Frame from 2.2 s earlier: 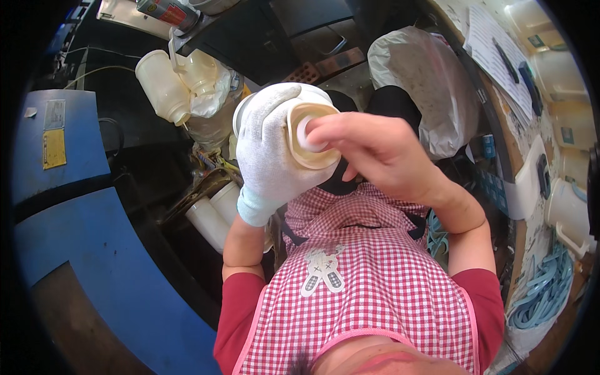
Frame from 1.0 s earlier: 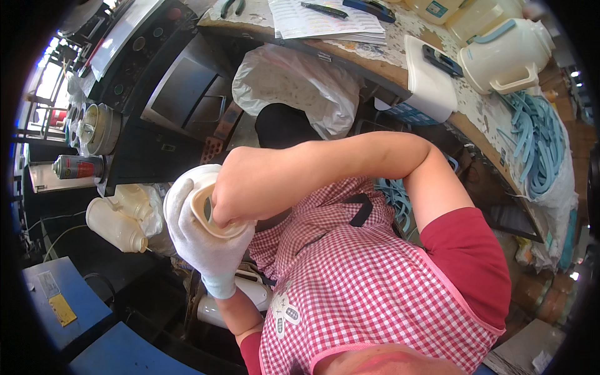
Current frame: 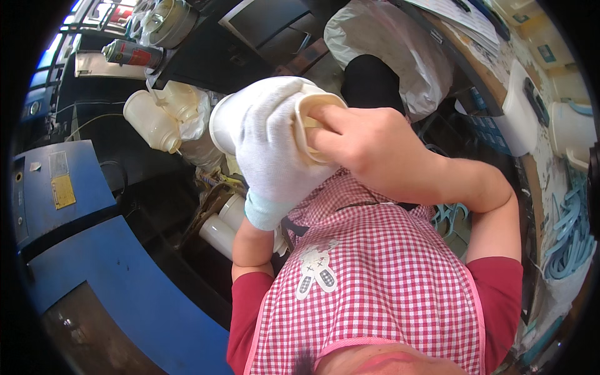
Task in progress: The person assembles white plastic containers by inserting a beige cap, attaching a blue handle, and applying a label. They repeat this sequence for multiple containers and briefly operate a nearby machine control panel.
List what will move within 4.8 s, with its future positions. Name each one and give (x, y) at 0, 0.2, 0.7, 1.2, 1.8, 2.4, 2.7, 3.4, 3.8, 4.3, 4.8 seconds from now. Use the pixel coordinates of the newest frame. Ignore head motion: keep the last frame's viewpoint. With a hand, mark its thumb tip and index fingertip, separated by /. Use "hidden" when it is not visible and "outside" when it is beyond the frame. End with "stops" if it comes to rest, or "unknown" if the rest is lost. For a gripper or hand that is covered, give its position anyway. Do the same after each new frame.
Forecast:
white plastic flask shell: (277, 124) (275, 129) (274, 141) (321, 120) (256, 127) (327, 124) (322, 99) (315, 121) (315, 122) (168, 37) (92, 48)
black utility knife: (459, 4) (459, 4) (459, 4) (459, 4) outside outside (416, 10) (356, 89) outside outside outside
left hand: (333, 141)/(306, 94) (338, 154)/(305, 99) (337, 158)/(299, 113) (342, 148)/(322, 103) (150, 96)/(149, 63) (306, 40)/(285, 49) (265, 62)/(266, 57) (300, 104)/(287, 103) (299, 40)/(280, 49) (196, 147)/(195, 111) (160, 101)/(202, 67)
right hand: (329, 148)/(310, 135) (327, 148)/(311, 138) (326, 155)/(303, 149) (343, 154)/(327, 151) outside outside (404, 9)/(419, 11) (340, 92)/(369, 82) outside outside unknown

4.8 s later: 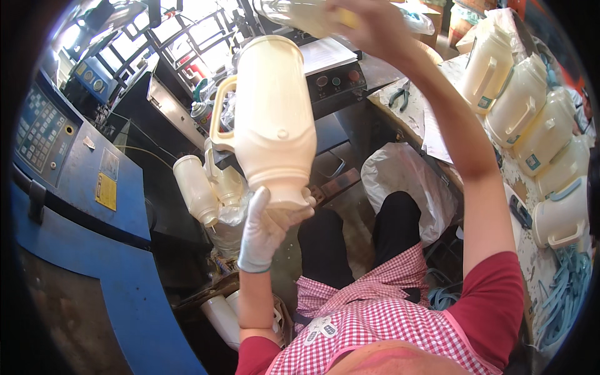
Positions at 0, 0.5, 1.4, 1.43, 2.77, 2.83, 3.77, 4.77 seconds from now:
white plastic flask shell: (274, 122) (343, 0) outside outside (348, 6) stops
white plastic flask shell: (309, 14) (425, 183) (369, 187) (376, 198) (373, 236) (369, 239) (353, 251) (381, 251)
light blue U-shaped handle: hidden hidden hidden hidden hidden (568, 298) (361, 177) (366, 188)
left hand: (265, 179)/(298, 170) outside/(367, 1) outside/(341, 2) outside/(344, 12) (353, 214)/(357, 206) (350, 219)/(356, 208) (323, 224)/(333, 214) (338, 204)/(349, 195)
right hand: (356, 15)/outside (460, 118)/(459, 111) (361, 110)/(368, 107) (367, 119)/(377, 115) unknown

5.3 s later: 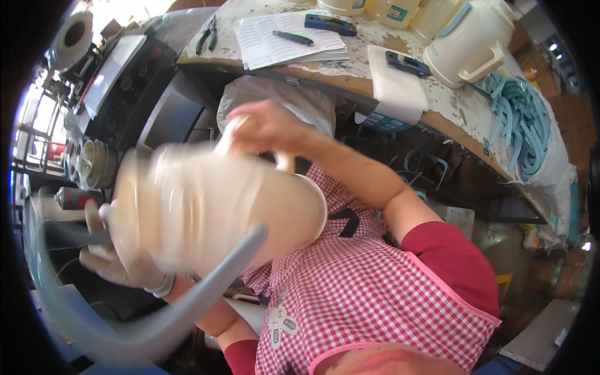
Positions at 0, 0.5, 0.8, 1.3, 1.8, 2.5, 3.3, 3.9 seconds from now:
white plastic flask shell: (220, 208) (405, 27) hidden hidden hidden (417, 13) stops
white plastic flask shell: (220, 339) (220, 339) (220, 339) (220, 339) (220, 339) (221, 320) (242, 214) (243, 214)
blue barcode label: hidden hidden hidden (397, 134) (391, 155) (278, 193) (284, 215) (277, 220)
left hand: (93, 251)/(103, 208) (182, 209)/(199, 202) (205, 197)/(223, 192) (224, 195)/(244, 191) (184, 262)/(188, 248) (239, 318)/(232, 317) (315, 209)/(307, 200) (316, 212)/(302, 195)
right hand: (243, 134)/(231, 121) outside/(443, 2) (428, 31)/(441, 30) (403, 138)/(411, 141) (392, 167)/(398, 166) (283, 185)/(279, 172) (286, 208)/(281, 190) (278, 213)/(272, 196)

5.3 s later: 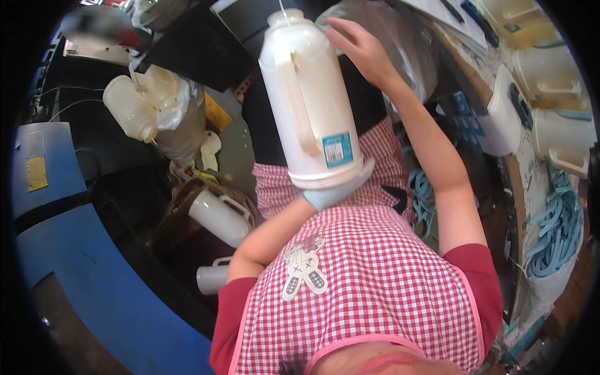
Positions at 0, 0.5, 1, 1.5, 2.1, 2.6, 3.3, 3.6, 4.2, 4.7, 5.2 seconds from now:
white plastic flask shell: (309, 101) (302, 108) (299, 85) (178, 147) (209, 118) (217, 118) (234, 120) (234, 120) (259, 118) (297, 114) (305, 124)
black utility knife: (452, 10) (452, 10) (452, 10) (452, 10) (452, 10) (452, 10) (452, 10) (452, 10) (452, 10) outside outside
blue barcode label: (337, 150) (338, 185) (355, 181) (231, 108) hidden hidden hidden hidden (359, 162) hidden hidden
thin white plastic sprue: (283, 11) (262, 14) hidden hidden hidden hidden hidden hidden hidden hidden hidden
left hand: (366, 170)/(363, 161) (213, 72)/(247, 71) (243, 24)/(273, 5) (146, 141)/(124, 130) (225, 114)/(177, 94) (240, 120)/(192, 99) (271, 129)/(230, 93) (277, 129)/(241, 88) (159, 62)/(156, 30) (272, 21)/(256, 28) (288, 41)/(277, 38)
right hand: (328, 42)/(327, 27) (271, 36)/(273, 38) outside (365, 70)/(362, 67) (365, 64)/(373, 61) (379, 64)/(384, 64) (266, 132)/(237, 122) (268, 133)/(250, 126) (450, 5)/(453, 4) outside outside

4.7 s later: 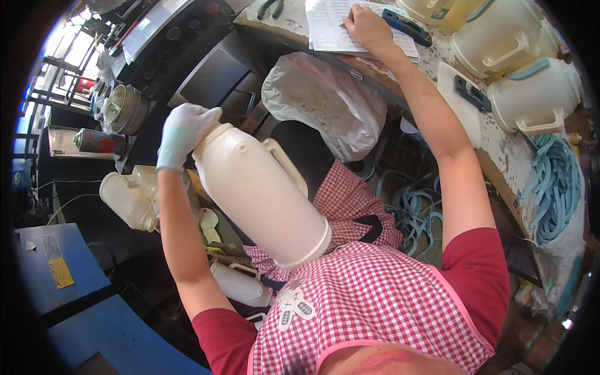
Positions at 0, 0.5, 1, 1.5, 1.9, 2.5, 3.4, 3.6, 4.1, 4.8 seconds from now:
white plastic flask shell: (261, 195) (278, 196) (263, 189) (269, 189) (266, 190) (265, 197) (277, 205) (275, 202) (214, 142) (108, 124)
black utility knife: (349, 24) (346, 19) (276, 131) (280, 155) (286, 153) (362, 23) (386, 25) stops
small shiny logo sticker: hidden hidden (266, 137) (253, 168) (251, 177) (238, 191) (264, 216) (261, 213) hidden hidden
left hand: (217, 113)/(208, 121) (241, 117)/(232, 117) (205, 172)/(212, 162) (244, 175)/(240, 175) (238, 162)/(211, 148) (219, 103)/(198, 110) (230, 114)/(222, 122) (228, 114)/(223, 122) (133, 197)/(129, 169) (130, 210)/(152, 170)
right hand: (345, 18)/(353, 18) (341, 16)/(350, 15) (281, 121)/(291, 115) (262, 164)/(274, 152) (270, 178)/(289, 151) (340, 36)/(359, 27) (256, 174)/(252, 130) (251, 153)/(254, 126) (328, 57)/(301, 60) unknown

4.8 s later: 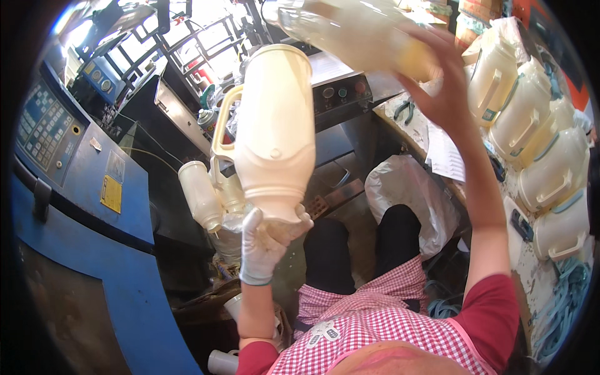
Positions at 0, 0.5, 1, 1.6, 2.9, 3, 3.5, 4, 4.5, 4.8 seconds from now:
white plastic flask shell: (361, 33) (411, 226) (365, 180) (355, 212) (382, 250) (383, 252) (354, 266) (363, 265) (381, 272) (344, 284)
white plastic flask shell: (274, 131) (323, 14) (317, 21) (296, 16) hidden hidden hidden hidden hidden hidden
light blue U-shaped handle: hidden hidden hidden hidden (555, 319) (559, 317) (366, 191) (362, 203) (365, 211) (367, 162)
left hand: (254, 206)/(286, 190) (353, 11)/(357, 11) outside/(324, 2) (310, 3)/(323, 8) (367, 244)/(370, 210) (375, 250)/(376, 210) (319, 202)/(343, 211) (318, 225)/(336, 218) (342, 230)/(352, 223) (292, 220)/(313, 242)
right hand: (397, 69)/(409, 31) (438, 170)/(438, 143) (353, 122)/(359, 96) (344, 153)/(352, 131) (561, 320)/(562, 315) (562, 315)/(562, 314) (399, 214)/(379, 200) (390, 211)/(376, 213) (402, 217)/(390, 218) (361, 220)/(354, 212)

